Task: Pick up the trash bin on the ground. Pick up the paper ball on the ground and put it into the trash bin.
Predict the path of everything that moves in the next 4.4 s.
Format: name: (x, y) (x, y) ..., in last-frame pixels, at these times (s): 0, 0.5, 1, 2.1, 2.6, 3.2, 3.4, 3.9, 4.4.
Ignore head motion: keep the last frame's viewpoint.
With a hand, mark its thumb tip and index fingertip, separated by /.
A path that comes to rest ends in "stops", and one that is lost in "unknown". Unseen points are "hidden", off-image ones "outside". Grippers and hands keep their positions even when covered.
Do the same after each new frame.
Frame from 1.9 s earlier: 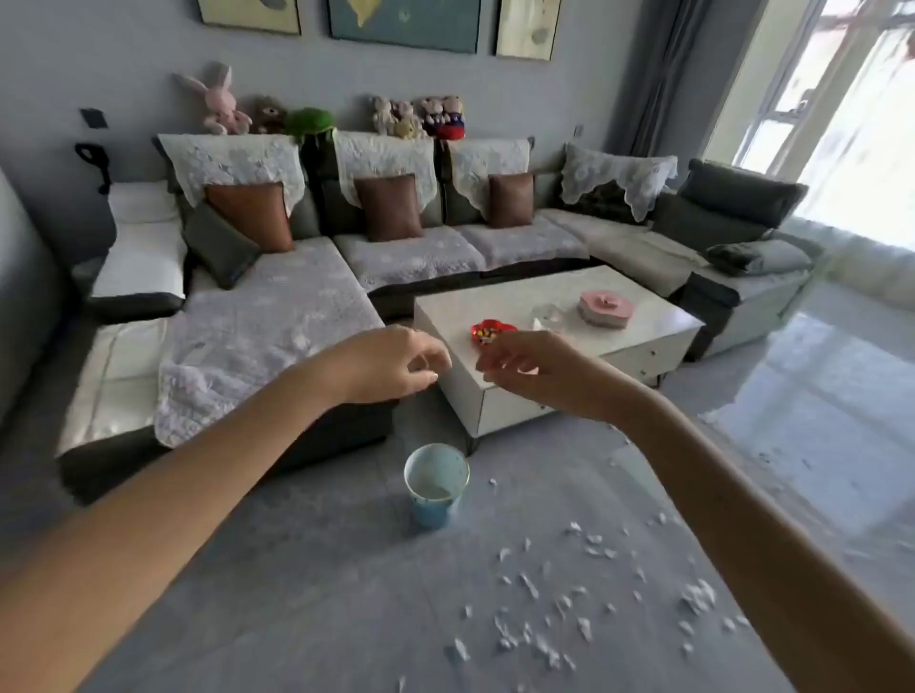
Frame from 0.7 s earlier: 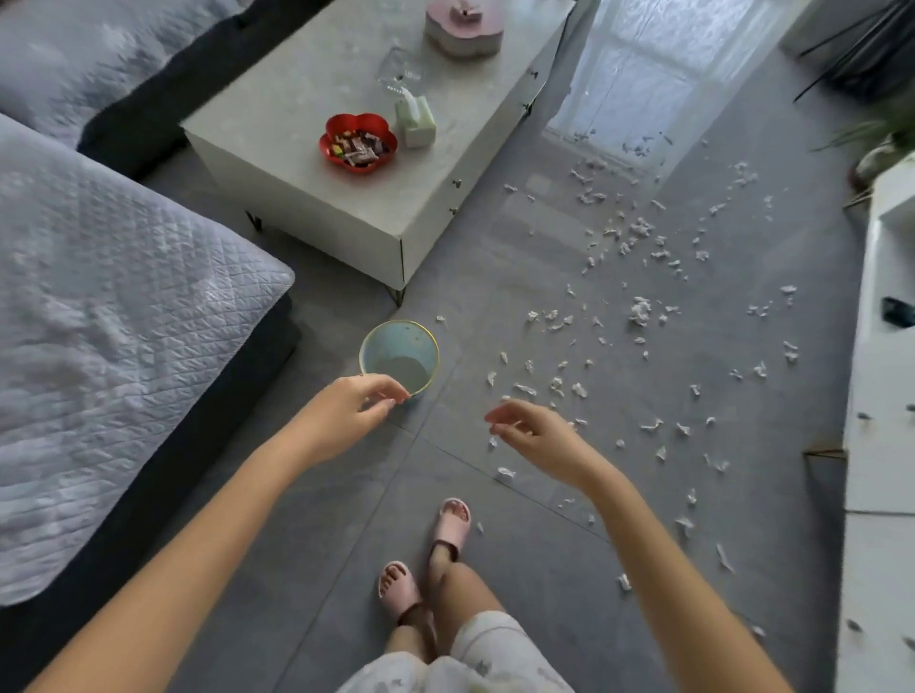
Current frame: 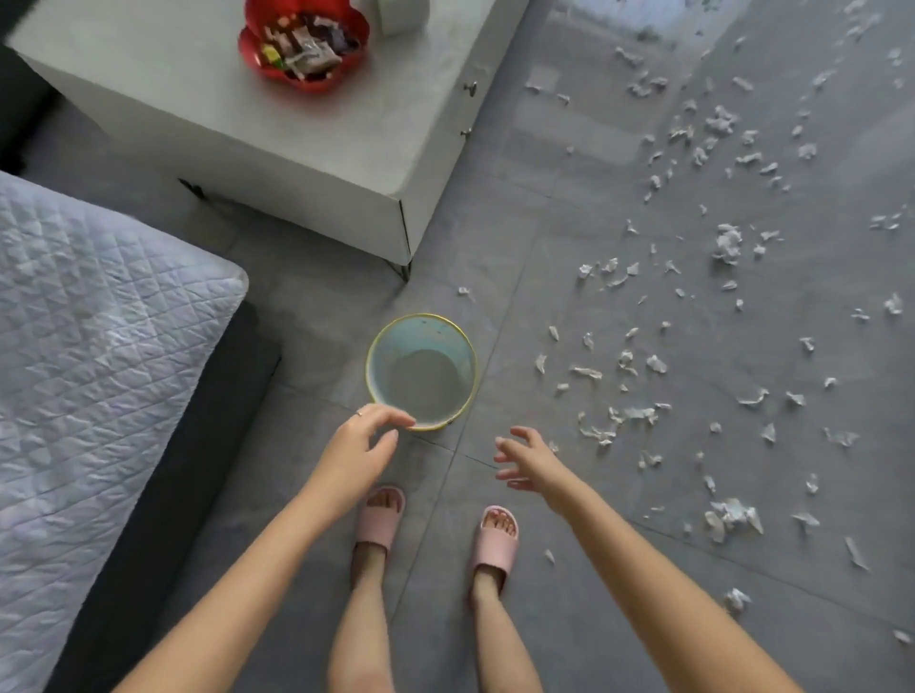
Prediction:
blue trash bin with yellow rim: (422, 372) (425, 373) (471, 442) (489, 530) (479, 461) (486, 452) (483, 445) stops
oblong white paper scrap: (570, 485) (570, 485) (570, 485) (570, 485) (570, 485) (570, 485) (570, 485) (568, 453) (572, 444)
left hand: (388, 435)/(416, 427) (349, 424)/(373, 418) (412, 453)/(382, 429) (463, 624)/(463, 603) (464, 528)/(460, 514) (472, 512)/(460, 493) (463, 505)/(449, 492) (465, 500)/(459, 497) (468, 504)/(460, 493)
right hand: (497, 440)/(509, 431) (447, 408)/(453, 400) (512, 499)/(510, 484) (609, 632)/(604, 604) (539, 583)/(525, 548) (534, 562)/(528, 524) (538, 550)/(536, 512) (558, 461)/(573, 435) (541, 458)/(548, 455)

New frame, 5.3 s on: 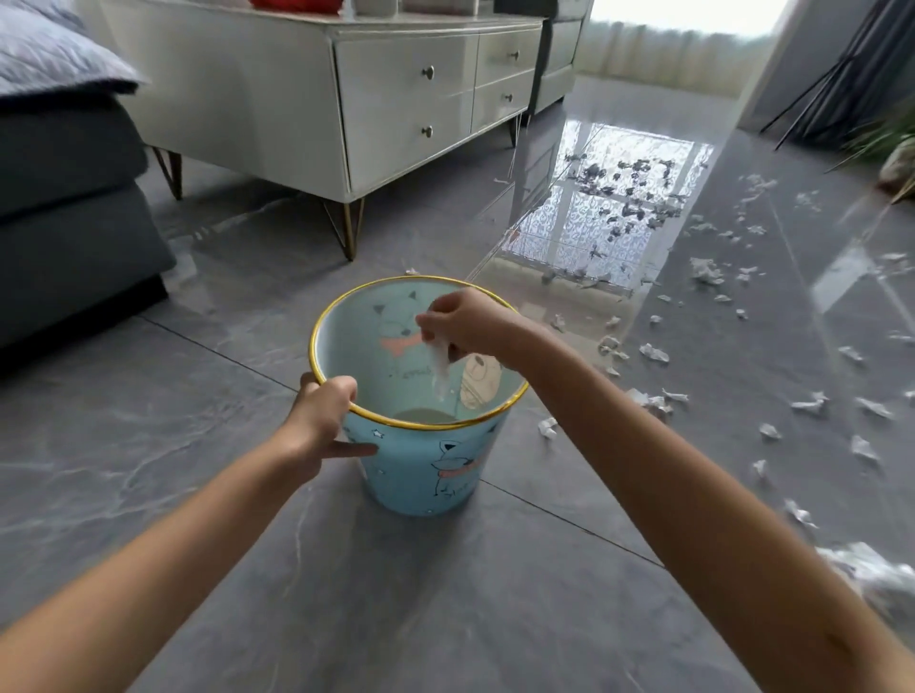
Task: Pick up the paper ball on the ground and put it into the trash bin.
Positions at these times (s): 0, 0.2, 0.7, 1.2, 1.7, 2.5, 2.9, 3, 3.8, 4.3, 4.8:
blue trash bin with yellow rim: (420, 391) (423, 409) (571, 448) (649, 445) (685, 438) (687, 450) (689, 470) (706, 482) (760, 508) (765, 513) (772, 523)
crumpled white paper ball: outside outside outside outside outside outside outside outside (910, 690) outside (850, 552)
left hand: (343, 397)/(340, 383) (344, 420)/(343, 411) (501, 458)/(495, 446) (562, 432)/(567, 434) (595, 420)/(603, 420) (614, 424)/(607, 408) (610, 444)/(602, 427) (625, 457)/(618, 441) (661, 479)/(670, 468) (681, 490)/(664, 460) (680, 487)/(678, 448)
right hand: (422, 315)/(424, 341) (442, 337)/(447, 363) (718, 564)/(810, 537) (678, 537)/(717, 500) (855, 580)/(878, 581) (828, 335)/(810, 369) outside outside (890, 672)/outside outside (896, 512)/(883, 449)

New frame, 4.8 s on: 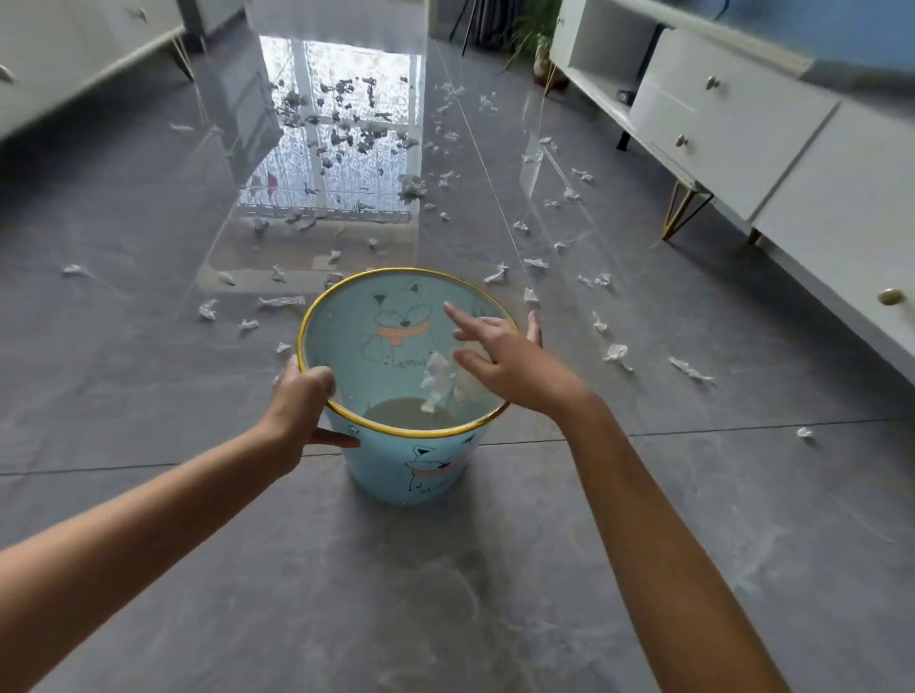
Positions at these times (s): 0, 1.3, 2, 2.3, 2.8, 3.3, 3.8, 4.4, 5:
blue trash bin with yellow rim: (407, 383) (604, 297) (547, 305) (540, 306) (499, 292) (261, 192) (6, 229) (48, 262) (52, 260)
long twisted white paper scrap: (691, 370) (691, 370) (596, 352) (635, 306) (499, 275) hidden hidden hidden hidden
small white paper scrap: hidden hidden hidden hidden hidden (275, 374) (275, 374) (254, 347) (220, 322)
left hand: (327, 389)/(330, 356) (546, 303)/(558, 293) (486, 307)/(494, 298) (475, 302)/(482, 295) (427, 266)/(439, 257) (161, 170)/(162, 154) outside outside outside
right hand: (457, 342)/(447, 299) (710, 375)/(741, 379) (605, 356)/(596, 347) (638, 318)/(633, 306) (525, 218)/(517, 206) (360, 151)/(364, 157) (216, 320)/(235, 277) (241, 352)/(219, 317) (238, 343)/(240, 330)

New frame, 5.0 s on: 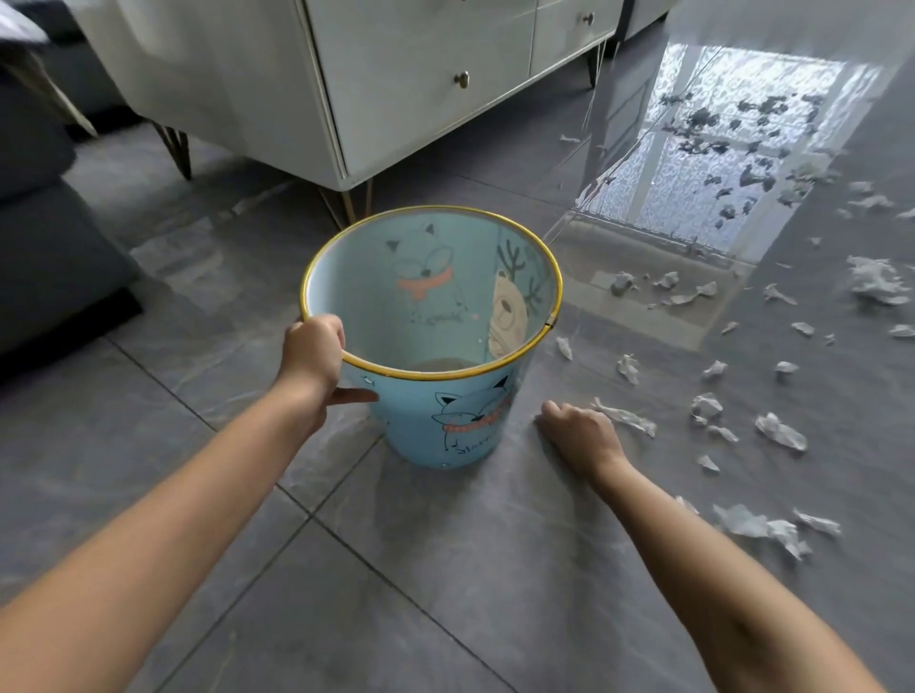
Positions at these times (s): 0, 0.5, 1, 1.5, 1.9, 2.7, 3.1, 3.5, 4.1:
blue trash bin with yellow rim: (433, 333) (434, 337) (429, 346) (543, 400) (513, 381) (510, 365) (509, 369) (506, 370) (562, 439)
ragged white paper wad: (758, 526) (758, 526) (758, 526) (758, 526) (725, 521) (630, 435) hidden hidden hidden
left hand: (333, 344)/(337, 334) (331, 341)/(339, 325) (334, 355)/(341, 331) (444, 397)/(453, 373) (417, 379)/(424, 375) (404, 367)/(408, 366) (406, 369)/(417, 357) (407, 366)/(407, 347) (446, 419)/(452, 416)
right hand: (548, 453)/(562, 445) (615, 209)/(589, 268) (425, 227)/(414, 264) (731, 548)/(834, 523) (669, 548)/(761, 493) (640, 447)/(657, 460) (721, 306)/(734, 352) (544, 289)/(561, 309) (841, 482)/(830, 444)

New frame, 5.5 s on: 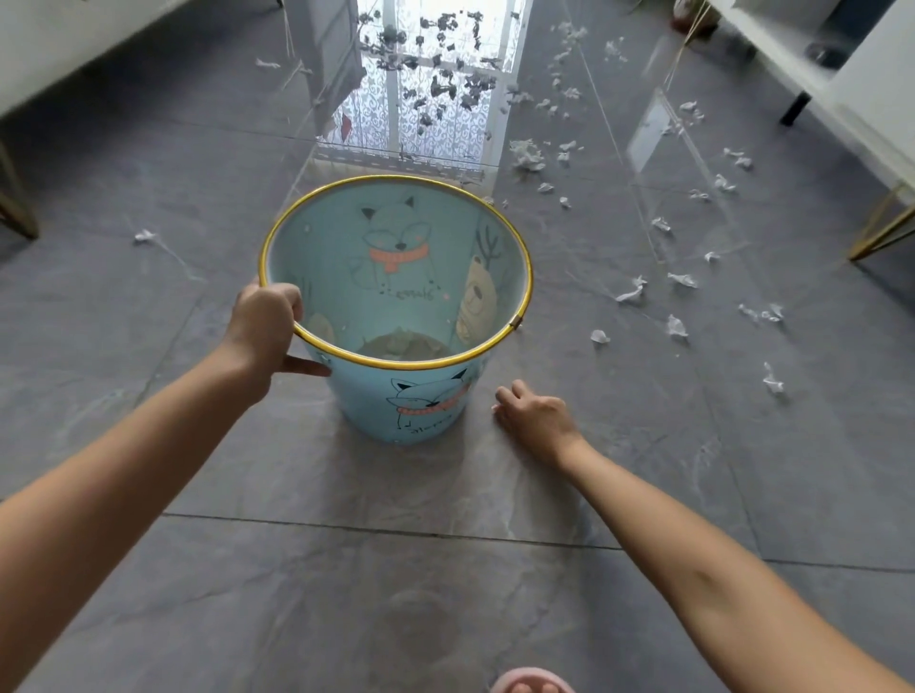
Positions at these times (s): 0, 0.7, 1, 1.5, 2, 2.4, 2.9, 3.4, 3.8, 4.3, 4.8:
blue trash bin with yellow rim: (397, 306) (398, 306) (396, 301) (398, 295) (483, 239) (588, 213) (673, 132) (662, 145) (632, 139) (600, 156) (634, 167)
curled white paper scrap: (499, 409) (473, 319) (456, 259) hidden hidden hidden hidden hidden hidden hidden hidden
twisted white paper scrap: (772, 380) (772, 380) (772, 380) (772, 380) (772, 380) (772, 380) (756, 340) (718, 321) (686, 306) (643, 285) (724, 100)
left hand: (292, 313)/(297, 305) (289, 314)/(294, 304) (292, 320)/(297, 308) (296, 317)/(303, 320) (381, 235)/(405, 215) (494, 234)/(512, 217) (608, 165)/(616, 161) (598, 163)/(604, 158) (563, 169)/(576, 157) (534, 182)/(541, 169) (568, 183)/(578, 168)
right hand: (495, 409)/(508, 407) (519, 123)/(503, 201) (432, 199)/(447, 256) (441, 228)/(435, 231) (639, 162)/(629, 152) (749, 368)/(805, 361) (749, 334)/(788, 335) (704, 281)/(710, 281) (618, 319)/(621, 288) (648, 282)/(651, 305) (739, 58)/(739, 96)

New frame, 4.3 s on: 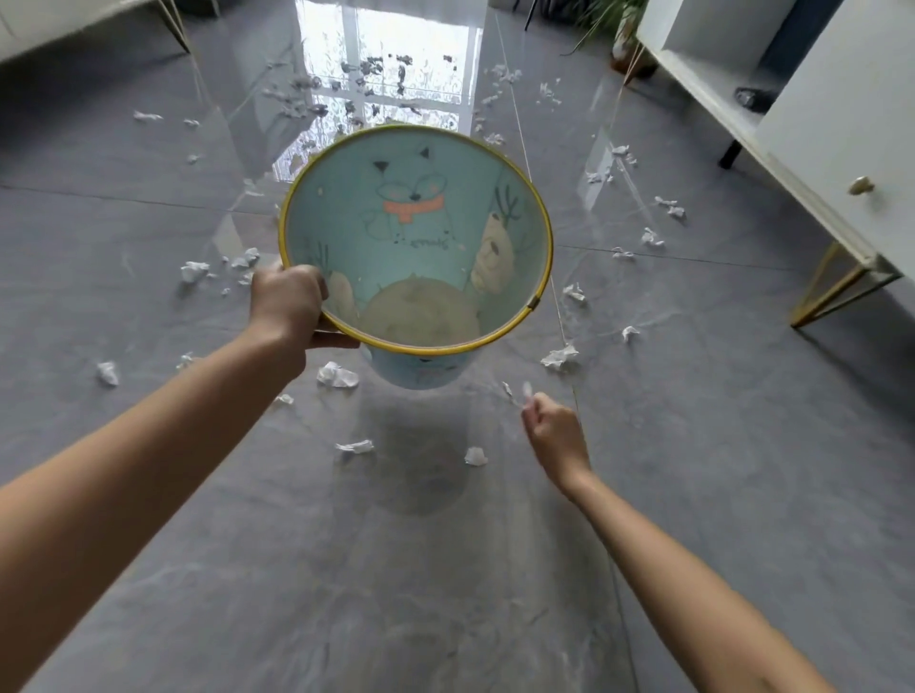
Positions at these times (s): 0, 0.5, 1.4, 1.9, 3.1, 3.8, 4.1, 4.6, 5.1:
blue trash bin with yellow rim: (416, 254) (454, 273) (449, 277) (439, 250) (408, 227) (405, 244) (409, 258) (329, 234) outside
twisted white paper scrap: (523, 393) (534, 196) hidden hidden hidden hidden hidden hidden hidden
crumpled white paper piece: (559, 356) (559, 356) (559, 356) (559, 356) (559, 356) (558, 433) hidden hidden hidden
left hand: (319, 294)/(333, 276) (357, 300)/(377, 276) (352, 313)/(364, 291) (351, 291)/(362, 270) (316, 284)/(325, 265) (295, 296)/(307, 283) (297, 305)/(298, 287) (181, 271)/(185, 244) outside
right hand: (527, 391)/(532, 420) (545, 140)/(546, 196) (593, 219)/(581, 224) (539, 474)/(590, 441) (509, 445)/(535, 416) (539, 447)/(534, 442) (563, 417)/(556, 424) (451, 69)/(421, 116) (102, 177)/(54, 95)

